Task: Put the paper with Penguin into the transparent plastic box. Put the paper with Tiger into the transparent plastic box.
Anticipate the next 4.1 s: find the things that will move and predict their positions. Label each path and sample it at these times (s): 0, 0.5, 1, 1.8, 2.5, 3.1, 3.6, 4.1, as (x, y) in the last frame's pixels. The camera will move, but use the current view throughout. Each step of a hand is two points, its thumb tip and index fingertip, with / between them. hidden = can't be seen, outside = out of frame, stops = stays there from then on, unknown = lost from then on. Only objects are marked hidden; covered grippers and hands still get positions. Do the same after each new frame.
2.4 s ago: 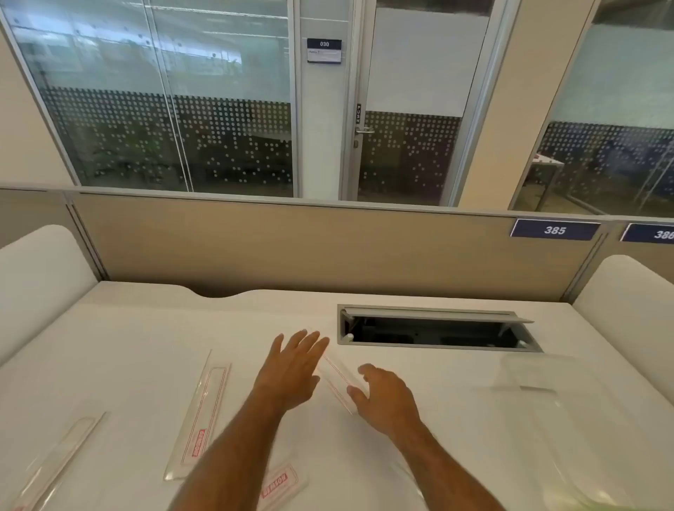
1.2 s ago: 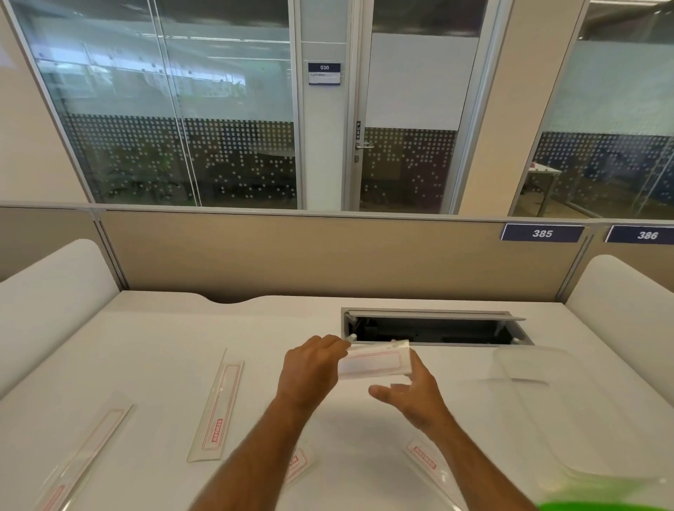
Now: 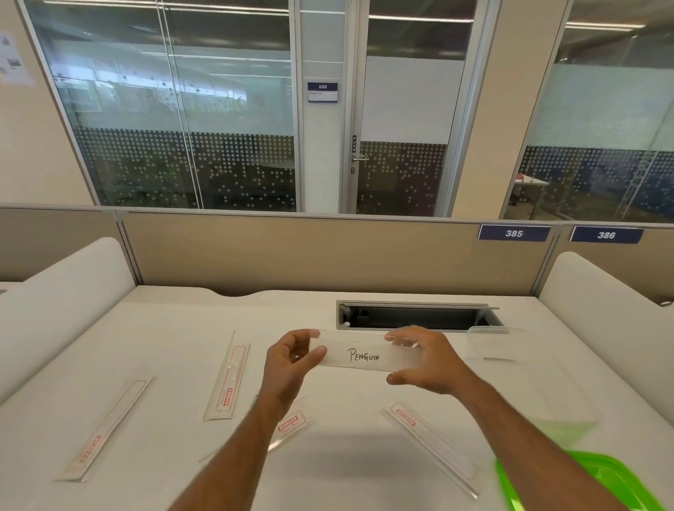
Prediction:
Penguin paper in clear holder: (365, 352) (384, 366) (475, 336) (497, 376) (491, 391) (487, 387) stops
Tiger paper in clear holder: (432, 445) (432, 445) (432, 445) (432, 445) (432, 445) (432, 445) (417, 439) (409, 405)
left hand: (324, 350)/(319, 337) (344, 356)/(341, 344) (390, 413)/(355, 378) (399, 436)/(361, 407) (397, 434)/(357, 410) (394, 405)/(379, 376) (390, 416)/(393, 406) (364, 410)/(367, 409)
right hand: (386, 383)/(383, 340) (390, 394)/(380, 346) (455, 348)/(483, 332) (486, 384)/(509, 380) (489, 392)/(506, 386) (442, 364)/(448, 353) (438, 444)/(428, 440) (415, 435)/(416, 385)

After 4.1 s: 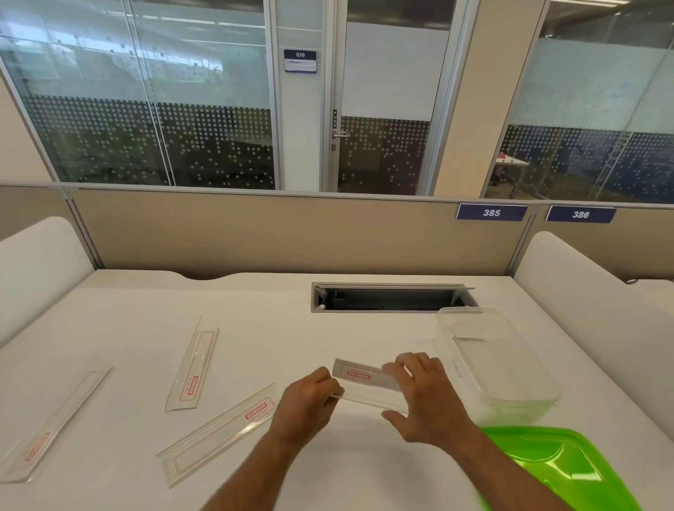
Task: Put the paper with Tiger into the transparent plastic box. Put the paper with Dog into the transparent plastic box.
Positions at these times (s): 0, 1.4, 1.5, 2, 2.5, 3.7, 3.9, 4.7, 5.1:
Tiger paper in clear holder: (382, 387) (345, 374) (344, 374) (350, 380) (398, 352) (485, 366) stops
left hand: (334, 396)/(336, 395) (313, 375)/(305, 361) (312, 377)/(303, 363) (321, 379)/(314, 365) (348, 363)/(322, 344) (357, 407)/(334, 375) (358, 407)/(334, 373) (357, 405)/(332, 369) (356, 394)/(329, 348)
right hand: (384, 419)/(387, 369) (376, 400)/(368, 356) (375, 401)/(368, 356) (364, 410)/(356, 367) (386, 369)/(395, 333) (486, 374)/(500, 371) (487, 375)/(500, 373) (458, 331)/(474, 322) (385, 351)/(396, 313)

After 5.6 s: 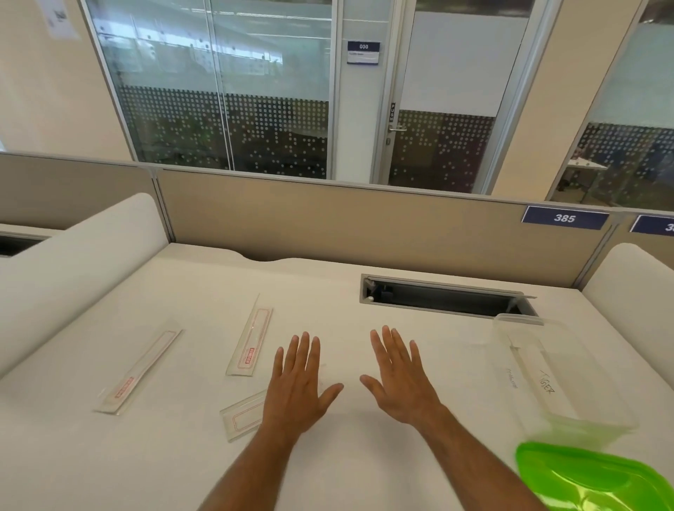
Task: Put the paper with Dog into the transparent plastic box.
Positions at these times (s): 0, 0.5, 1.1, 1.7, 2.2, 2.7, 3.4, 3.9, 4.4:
Dog paper in clear holder: (261, 409) (261, 409) (298, 402) (324, 421) (345, 359) (382, 354) (370, 365) (387, 387) (433, 355)
left hand: (339, 383)/(312, 337) (278, 402)/(268, 374) (278, 387)/(279, 392) (316, 393)/(311, 405) (313, 351)/(296, 342) (368, 394)/(355, 365) (343, 401)/(337, 364) (356, 404)/(356, 364) (373, 379)/(354, 333)
right hand: (359, 373)/(371, 332) (319, 383)/(315, 350) (336, 375)/(329, 375) (343, 422)/(337, 385) (356, 378)/(357, 381) (350, 376)/(343, 376) (406, 345)/(420, 330) (384, 411)/(378, 365) (422, 366)/(435, 336)

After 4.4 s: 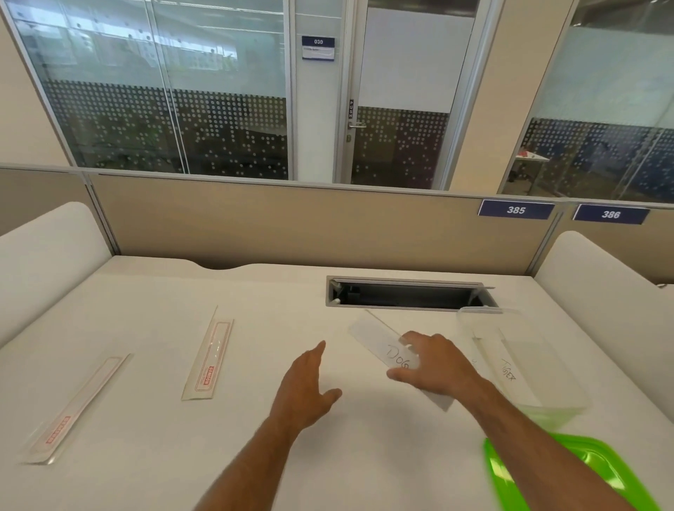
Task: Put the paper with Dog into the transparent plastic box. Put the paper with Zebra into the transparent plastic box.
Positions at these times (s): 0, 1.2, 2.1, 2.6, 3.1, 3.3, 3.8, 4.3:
Dog paper in clear holder: (400, 358) (512, 366) stops
left hand: (342, 388)/(320, 341) (347, 393)/(322, 363) (343, 388)/(315, 353) (300, 369)/(269, 330) (228, 361)/(199, 332) (211, 361)/(185, 333) (204, 355)/(195, 353) (203, 355)/(200, 360)
right hand: (390, 371)/(402, 337) (499, 373)/(521, 368) (466, 319)/(491, 301) (348, 347)/(366, 307) (275, 350)/(286, 309) (248, 347)/(249, 308) (227, 339)/(204, 323) (235, 333)/(231, 333)

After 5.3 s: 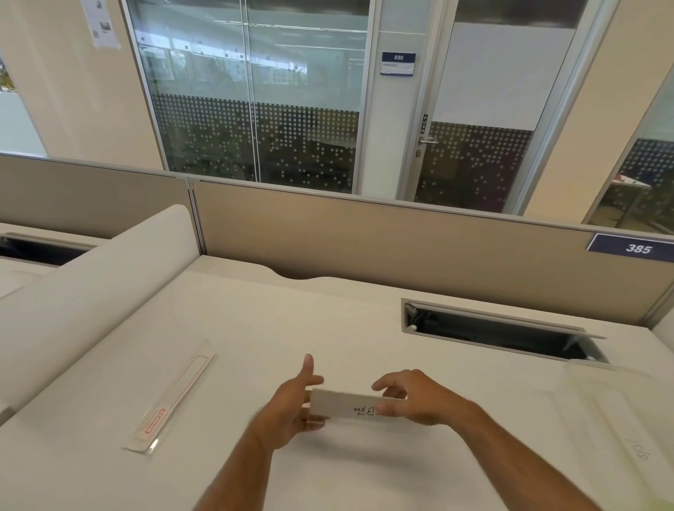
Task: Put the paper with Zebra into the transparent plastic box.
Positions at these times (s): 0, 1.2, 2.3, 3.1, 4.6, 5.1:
Zebra paper in clear holder: (360, 406) (434, 388) (441, 402) (566, 369) (606, 445) (602, 443)
left hand: (312, 357)/(327, 385) (398, 403)/(388, 386) (398, 391)/(397, 380) (418, 417)/(385, 380) (420, 439)/(386, 390) (417, 436)/(380, 385)
right hand: (376, 410)/(372, 389) (430, 392)/(424, 381) (451, 427)/(444, 369) (542, 375)/(575, 361) (588, 447)/(621, 449) (559, 377)/(574, 363)

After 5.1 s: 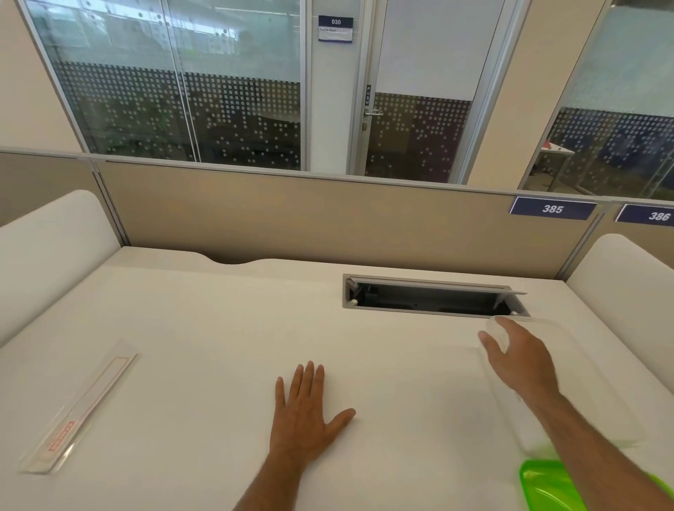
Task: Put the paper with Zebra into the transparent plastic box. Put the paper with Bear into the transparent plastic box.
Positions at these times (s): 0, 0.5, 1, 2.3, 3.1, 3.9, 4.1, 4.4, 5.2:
Bear paper in clear holder: (81, 410) (81, 410) (81, 410) (106, 395) (196, 404) (285, 396) (299, 399) (325, 410) (478, 341)
left hand: (348, 408)/(316, 363) (275, 405)/(238, 362) (158, 407)/(115, 378) (79, 392)/(88, 392) (173, 375)/(169, 394) (254, 396)/(256, 396) (268, 397)/(270, 395) (293, 400)/(292, 400) (358, 414)/(329, 373)
right hand: (478, 334)/(492, 320) (311, 382)/(326, 337) (187, 401)/(197, 353) (122, 367)/(114, 364) (222, 401)/(218, 375) (311, 394)/(320, 378) (324, 403)/(329, 383) (331, 441)/(331, 402) (463, 349)/(490, 333)

